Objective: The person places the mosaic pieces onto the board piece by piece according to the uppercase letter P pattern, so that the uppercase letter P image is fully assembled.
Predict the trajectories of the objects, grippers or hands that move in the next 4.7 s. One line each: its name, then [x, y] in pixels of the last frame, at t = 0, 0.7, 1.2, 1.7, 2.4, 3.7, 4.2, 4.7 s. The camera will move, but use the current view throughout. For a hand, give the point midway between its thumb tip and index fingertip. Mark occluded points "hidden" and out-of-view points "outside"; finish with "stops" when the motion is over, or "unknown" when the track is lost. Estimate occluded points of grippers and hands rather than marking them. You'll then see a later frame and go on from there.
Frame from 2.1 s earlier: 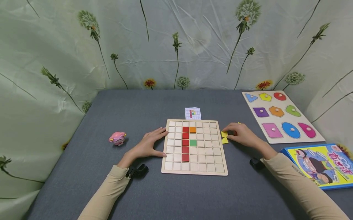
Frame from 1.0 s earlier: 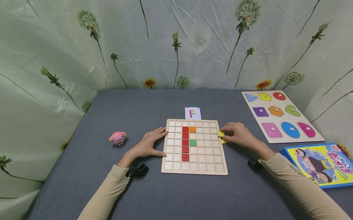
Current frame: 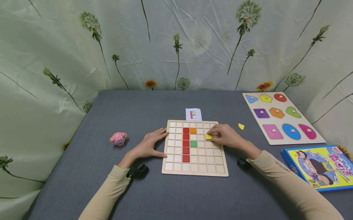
yellow square mosaic tile: [208, 137] [202, 138] stops
right hand: [207, 138] [201, 139] [199, 139] [197, 139] [204, 138] [223, 142] stops

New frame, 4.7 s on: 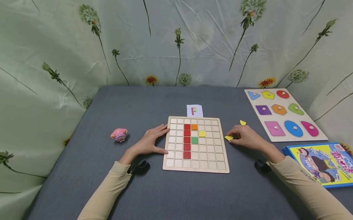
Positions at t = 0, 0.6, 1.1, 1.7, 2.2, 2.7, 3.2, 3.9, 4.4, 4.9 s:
yellow wedge mosaic tile: [229, 138] [224, 133] [215, 130] [207, 127] [202, 127] stops
right hand: [227, 139] [222, 135] [212, 132] [204, 129] [200, 128] [200, 128] [209, 126] [229, 124] [239, 124] [242, 124]

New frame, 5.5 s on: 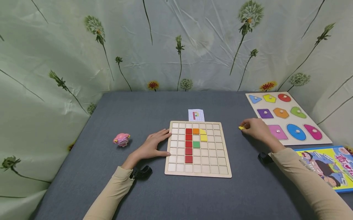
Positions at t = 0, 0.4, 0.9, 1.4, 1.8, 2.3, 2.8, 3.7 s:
yellow wedge mosaic tile: [242, 128] [238, 129] [234, 130] [230, 134] [225, 137] [219, 141] [212, 142] [203, 145]
right hand: [241, 129] [238, 130] [234, 131] [229, 134] [224, 137] [217, 141] [210, 144] [203, 147]

